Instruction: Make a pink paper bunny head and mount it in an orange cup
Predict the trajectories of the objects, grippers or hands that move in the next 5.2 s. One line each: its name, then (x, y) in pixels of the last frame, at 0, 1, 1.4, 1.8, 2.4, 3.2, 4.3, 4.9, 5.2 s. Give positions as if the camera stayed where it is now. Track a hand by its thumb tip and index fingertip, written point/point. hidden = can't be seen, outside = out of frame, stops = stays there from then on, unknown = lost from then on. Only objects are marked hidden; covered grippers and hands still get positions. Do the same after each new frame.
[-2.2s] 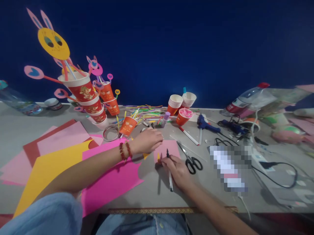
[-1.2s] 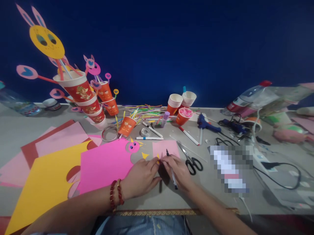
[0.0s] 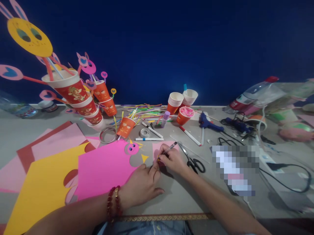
black marker pen: (169, 149) (172, 147) (176, 170) (172, 179) (172, 179) (175, 161) stops
small yellow paper cutout: hidden (158, 158) (158, 158) (159, 160) (159, 164) hidden hidden hidden (159, 164)
left hand: (164, 192)/(157, 174) (163, 195)/(156, 175) (163, 194)/(159, 172) (157, 181)/(161, 167) (149, 157)/(158, 159) (148, 155)/(156, 157) stops
right hand: (162, 155)/(161, 158) (163, 150)/(162, 153) (168, 163)/(161, 161) (165, 168)/(159, 167) (163, 169)/(159, 168) (164, 160)/(161, 163) (163, 160)/(161, 164) (163, 162)/(160, 166) (163, 163)/(160, 166)

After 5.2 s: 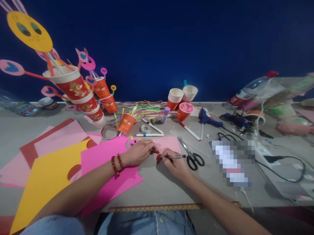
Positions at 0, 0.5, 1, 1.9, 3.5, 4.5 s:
black marker pen: (174, 157) (175, 157) (177, 156) (195, 154) (184, 121) (187, 140)
left hand: (149, 150)/(156, 152) (150, 150)/(157, 153) (150, 150)/(157, 153) (151, 148)/(154, 151) (154, 127)/(156, 129) (162, 135)/(161, 135)
right hand: (164, 157)/(161, 160) (164, 158)/(162, 162) (167, 158)/(165, 163) (183, 148)/(179, 143) (180, 128)/(183, 132) (179, 138)/(177, 139)

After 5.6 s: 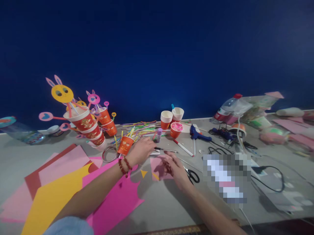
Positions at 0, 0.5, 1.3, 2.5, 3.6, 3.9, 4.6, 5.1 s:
light pink paper square: (164, 167) (164, 166) (162, 165) (162, 165) (167, 166) (169, 161) (157, 161) (162, 161)
left hand: (155, 149)/(156, 150) (156, 157)/(156, 157) (155, 176)/(155, 177) (150, 155)/(152, 157) (155, 164)/(157, 162) (155, 160)/(152, 160) (159, 168)/(158, 170) (158, 170)/(158, 175)

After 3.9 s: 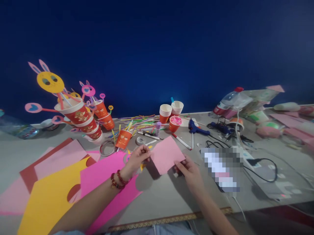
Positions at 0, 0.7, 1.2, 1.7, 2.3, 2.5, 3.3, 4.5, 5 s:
light pink paper square: (167, 155) (156, 154) (160, 154) (152, 144) (152, 149) (152, 149) (154, 148) (158, 149) (158, 151)
black-handled scissors: (185, 165) (184, 166) (188, 165) (168, 187) (163, 185) (163, 184) (162, 184) (164, 186) (165, 187)
left hand: (153, 153)/(150, 154) (157, 161)/(156, 163) (156, 163)/(156, 168) (151, 157)/(151, 161) (154, 161)/(154, 164) (154, 161)/(154, 164) (154, 161)/(154, 164) (156, 163)/(154, 162) (157, 164)/(156, 160)
right hand: (175, 160)/(175, 158) (188, 167)/(189, 166) (190, 170)/(192, 171) (171, 201)/(169, 196) (164, 192)/(160, 192) (162, 192)/(162, 192) (162, 191)/(162, 193) (165, 193)/(167, 196) (165, 194)/(167, 197)

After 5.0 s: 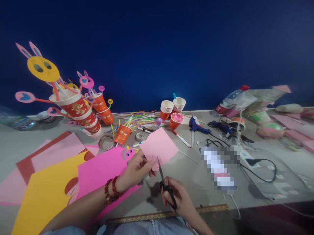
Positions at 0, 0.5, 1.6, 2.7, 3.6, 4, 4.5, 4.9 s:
light pink paper square: (159, 148) (159, 148) (161, 151) (162, 151) (161, 152) (162, 153) stops
left hand: (157, 161)/(155, 157) (157, 160)/(155, 156) (157, 161)/(156, 169) (157, 161)/(155, 170) (157, 161)/(155, 170) (157, 161)/(155, 171) (155, 158)/(155, 171) (155, 160)/(155, 174)

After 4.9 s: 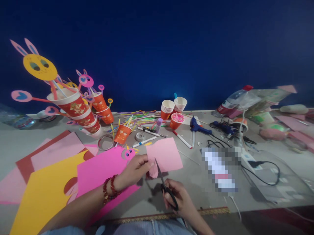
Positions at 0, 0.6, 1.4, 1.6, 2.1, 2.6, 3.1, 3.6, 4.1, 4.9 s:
light pink paper square: (164, 155) (164, 156) (156, 155) (156, 156) (165, 160) (154, 156) (159, 155) stops
left hand: (154, 162)/(155, 175) (155, 162)/(154, 175) (156, 160)/(152, 172) (157, 160)/(154, 170) (160, 169)/(154, 174) (157, 161)/(152, 166) (156, 160)/(152, 166) (155, 160)/(152, 167) (156, 160)/(154, 166) (157, 161)/(154, 166)

